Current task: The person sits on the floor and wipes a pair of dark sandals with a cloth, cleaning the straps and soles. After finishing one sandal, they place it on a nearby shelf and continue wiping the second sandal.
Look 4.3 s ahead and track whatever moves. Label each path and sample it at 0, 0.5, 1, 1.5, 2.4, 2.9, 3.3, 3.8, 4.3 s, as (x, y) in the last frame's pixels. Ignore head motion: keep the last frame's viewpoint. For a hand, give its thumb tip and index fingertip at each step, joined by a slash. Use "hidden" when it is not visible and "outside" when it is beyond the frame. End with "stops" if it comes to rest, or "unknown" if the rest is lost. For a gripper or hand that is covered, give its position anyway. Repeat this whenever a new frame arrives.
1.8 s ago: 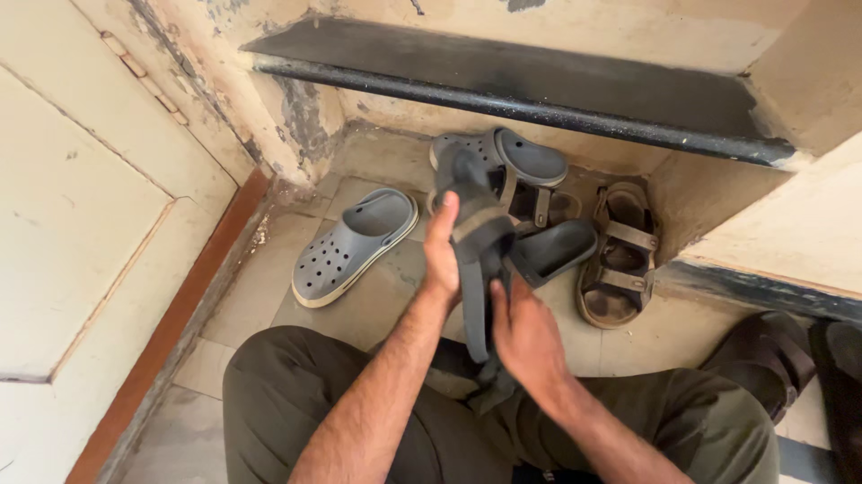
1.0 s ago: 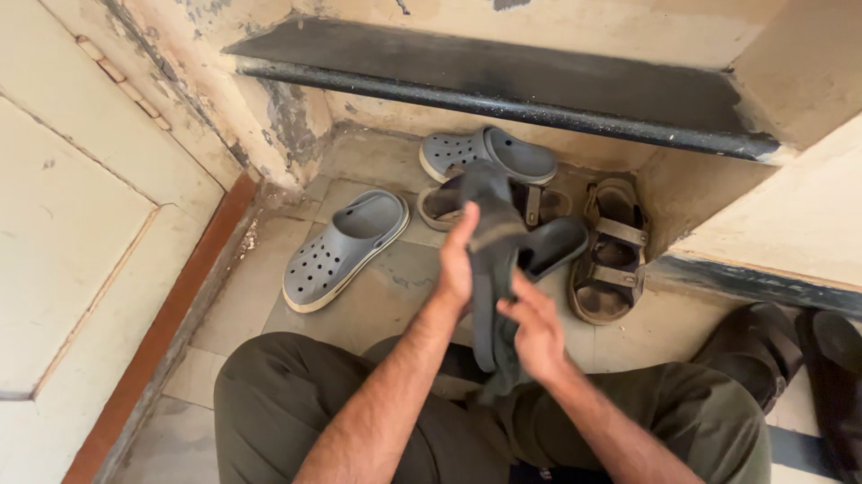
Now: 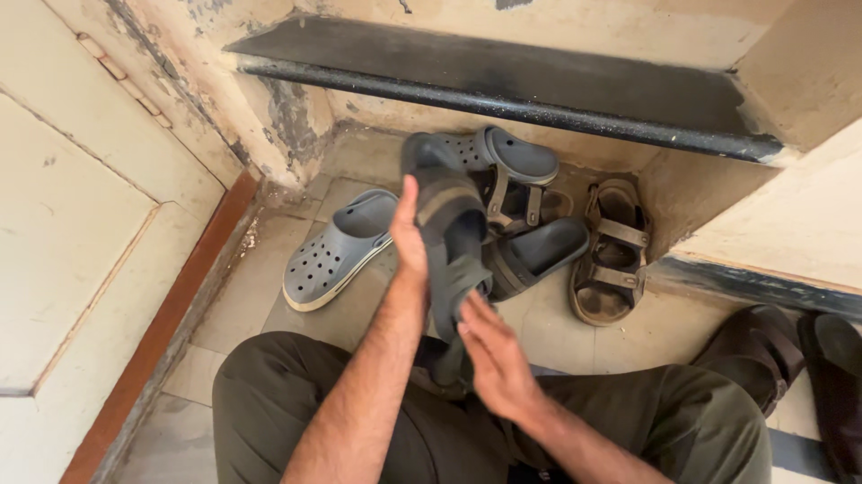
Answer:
dark grey slide sandal with tan stripe: (448, 229) (480, 253) (481, 242) (492, 240) (513, 257) (513, 258) (517, 247) (512, 246) (497, 235)
dark green cloth: (461, 302) (492, 372) (490, 337) (489, 344) (511, 332) (510, 341) (501, 335) (504, 327) (499, 303)
left hand: (406, 178)/(449, 181) (459, 202)/(485, 212) (496, 218)/(466, 184) (516, 240)/(472, 195) (535, 262)/(511, 205) (533, 280)/(516, 210) (537, 262)/(511, 195) (529, 258)/(510, 191) (513, 239)/(496, 180)
right hand: (472, 331)/(466, 304) (487, 290)/(475, 277) (506, 252)/(500, 242) (516, 261)/(508, 240) (539, 254)/(516, 249) (532, 257)/(510, 248) (539, 253)/(518, 243) (539, 255)/(516, 249) (541, 251)/(508, 250)

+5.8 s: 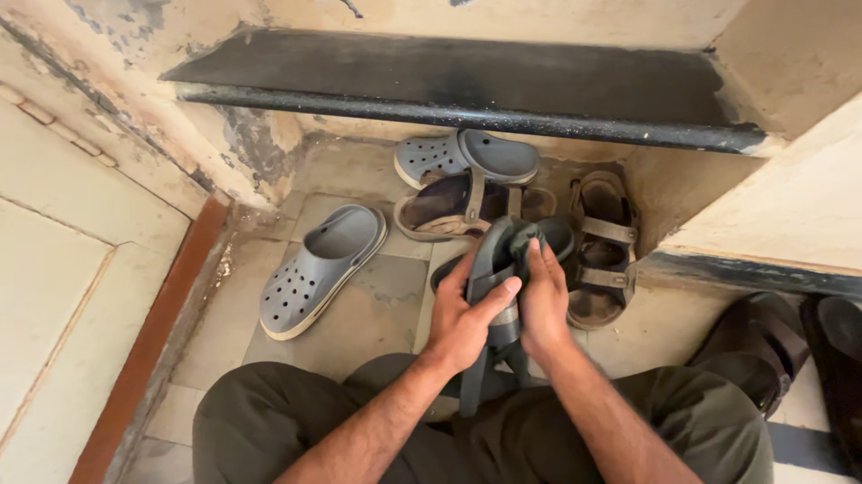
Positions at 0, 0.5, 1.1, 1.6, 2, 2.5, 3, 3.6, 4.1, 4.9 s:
dark grey slide sandal with tan stripe: (488, 307) (452, 306) (453, 325) (457, 327) (453, 333) (454, 310) (464, 331) (465, 310) (474, 337) (446, 315)
dark green cloth: (520, 262) (517, 288) (486, 254) (502, 255) (486, 259) (501, 344) (514, 247) (514, 316) (511, 265) (522, 335)
left hand: (514, 285)/(502, 240) (491, 294)/(483, 237) (485, 296)/(491, 283) (488, 302)/(494, 287) (491, 303)/(497, 285) (471, 290)/(481, 276) (496, 306)/(502, 293) (470, 286)/(481, 276) (496, 314)/(503, 304) (460, 292)/(474, 282)
right hand: (534, 248)/(512, 238) (558, 228)/(536, 219) (506, 288)/(493, 263) (512, 270)/(498, 252) (509, 286)/(492, 257) (516, 278)/(504, 252) (522, 270)/(514, 238) (514, 271)/(510, 251) (509, 271)/(504, 252) (505, 273)/(512, 263)

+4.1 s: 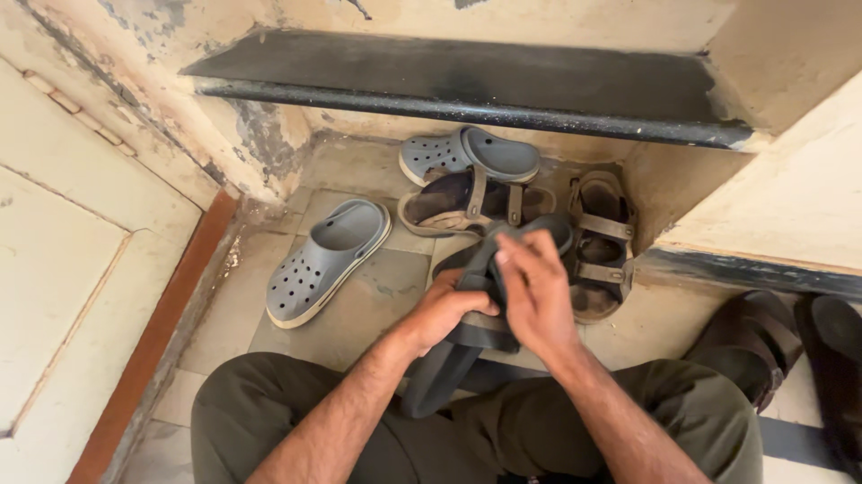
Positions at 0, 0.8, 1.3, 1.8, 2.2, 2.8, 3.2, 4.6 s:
dark grey slide sandal with tan stripe: (469, 327) (441, 305) (407, 248) (415, 241) (433, 259) (410, 262) (378, 246) (404, 250)
dark green cloth: (504, 255) (516, 325) (452, 292) (438, 293) (455, 285) (447, 325) (521, 341) (455, 318)
left hand: (490, 304)/(497, 295) (455, 282)/(468, 273) (394, 216)/(410, 213) (392, 202)/(411, 203) (416, 224)/(432, 220) (380, 211)/(398, 213) (338, 198)/(323, 207) (384, 196)/(338, 202)
right hand: (502, 261)/(497, 244) (499, 265)/(506, 255) (451, 313)/(445, 302) (438, 310)/(432, 298) (447, 298)/(440, 293) (440, 325)/(438, 310) (518, 284)/(543, 254) (455, 320)/(463, 300)

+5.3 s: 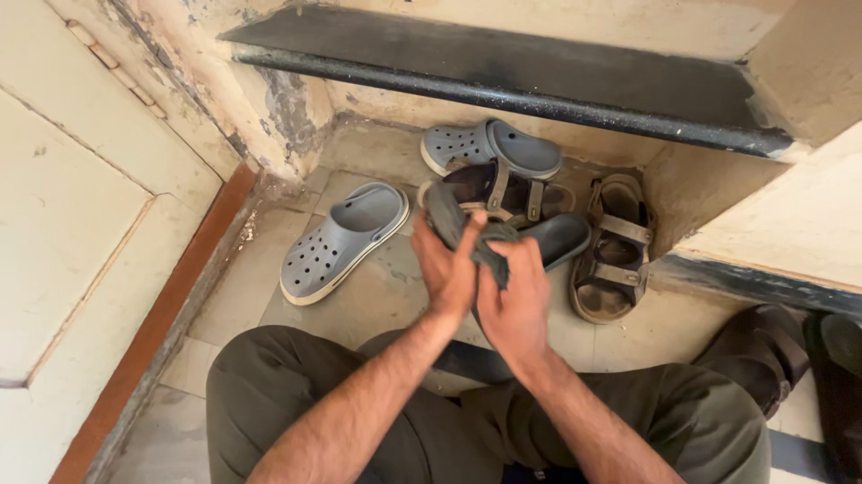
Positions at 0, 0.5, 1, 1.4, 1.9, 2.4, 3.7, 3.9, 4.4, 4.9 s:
dark grey slide sandal with tan stripe: (461, 239) (439, 224) (456, 230) (403, 214) (478, 257) (424, 228) (407, 213) (436, 235) (423, 217) (467, 250)
dark green cloth: (496, 253) (489, 259) (502, 273) (472, 277) (505, 345) (474, 286) (474, 314) (491, 288) (490, 297) (491, 308)
left hand: (479, 218)/(425, 203) (420, 177)/(373, 179) (482, 210)/(410, 181) (362, 164)/(340, 176) (443, 201)/(454, 193) (381, 177)/(413, 179) (348, 162)/(399, 154) (382, 180)/(432, 178) (372, 163)/(423, 162) (434, 200)/(458, 188)
right hand: (487, 265)/(493, 247) (490, 276)/(492, 257) (493, 266)/(499, 251) (483, 275)/(485, 260) (500, 256)/(489, 250) (474, 289)/(474, 279) (465, 294)/(456, 313) (480, 282)/(480, 288) (464, 299)/(469, 319) (486, 298)/(488, 315)

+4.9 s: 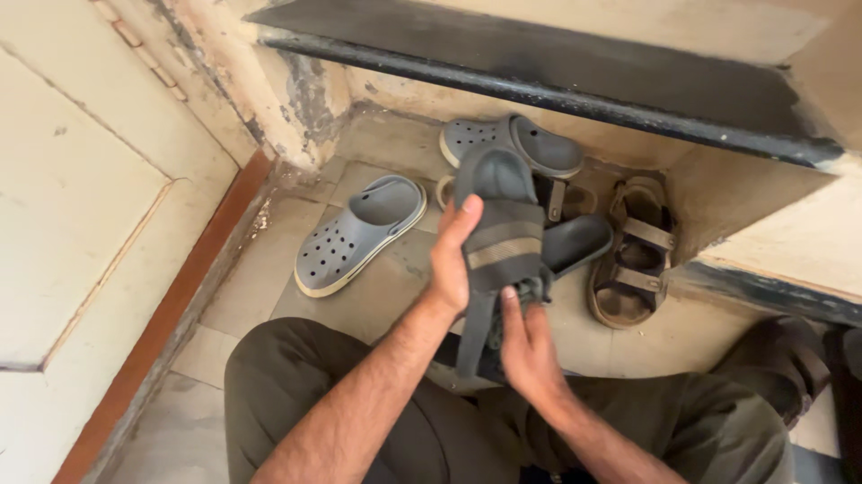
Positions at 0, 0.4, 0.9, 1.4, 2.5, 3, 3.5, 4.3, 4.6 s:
dark grey slide sandal with tan stripe: (496, 253) (502, 246) (500, 250) (433, 204) (498, 234) (490, 237) (515, 265) (522, 272) (513, 283)
dark green cloth: (512, 312) (543, 276) (533, 279) (479, 309) (531, 278) (518, 275) (545, 273) (589, 220) (534, 224)
left hand: (465, 201)/(489, 189) (466, 191)/(508, 190) (457, 188)/(507, 197) (376, 151)/(418, 143) (505, 208)/(452, 162) (462, 185)/(457, 175) (487, 208)/(511, 223) (529, 224)/(513, 192) (515, 229)/(509, 215)
right hand: (508, 302)/(508, 319) (527, 272)/(530, 256) (525, 281)/(551, 233) (470, 319)/(465, 312) (520, 283)/(550, 237) (514, 287)/(519, 276) (528, 275)/(522, 252) (559, 256)/(563, 237) (532, 257)/(530, 228)

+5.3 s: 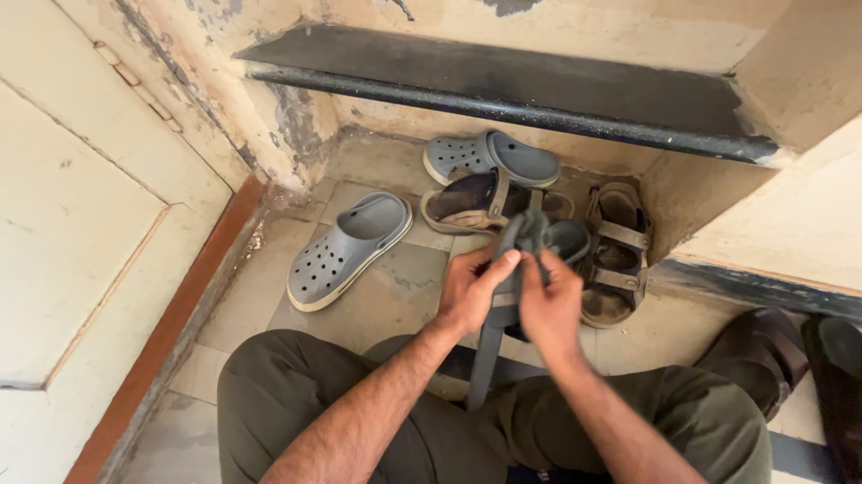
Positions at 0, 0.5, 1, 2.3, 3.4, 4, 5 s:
dark grey slide sandal with tan stripe: (500, 307) (463, 270) (498, 311) (499, 320) (490, 278) (476, 270) (496, 278)
dark green cloth: (531, 239) (511, 274) (551, 220) (529, 234) (532, 242) (509, 257) (516, 281)
left hand: (507, 255)/(517, 253) (428, 209)/(469, 218) (506, 246)/(527, 267) (524, 265)/(535, 282) (499, 230)/(504, 217) (497, 214)/(468, 191) (460, 219)/(482, 231)
right hand: (524, 255)/(514, 244) (491, 292)/(503, 317) (546, 240)/(537, 231) (544, 252)/(526, 210) (523, 274)/(525, 245) (510, 308)/(492, 254) (507, 286)/(501, 264)

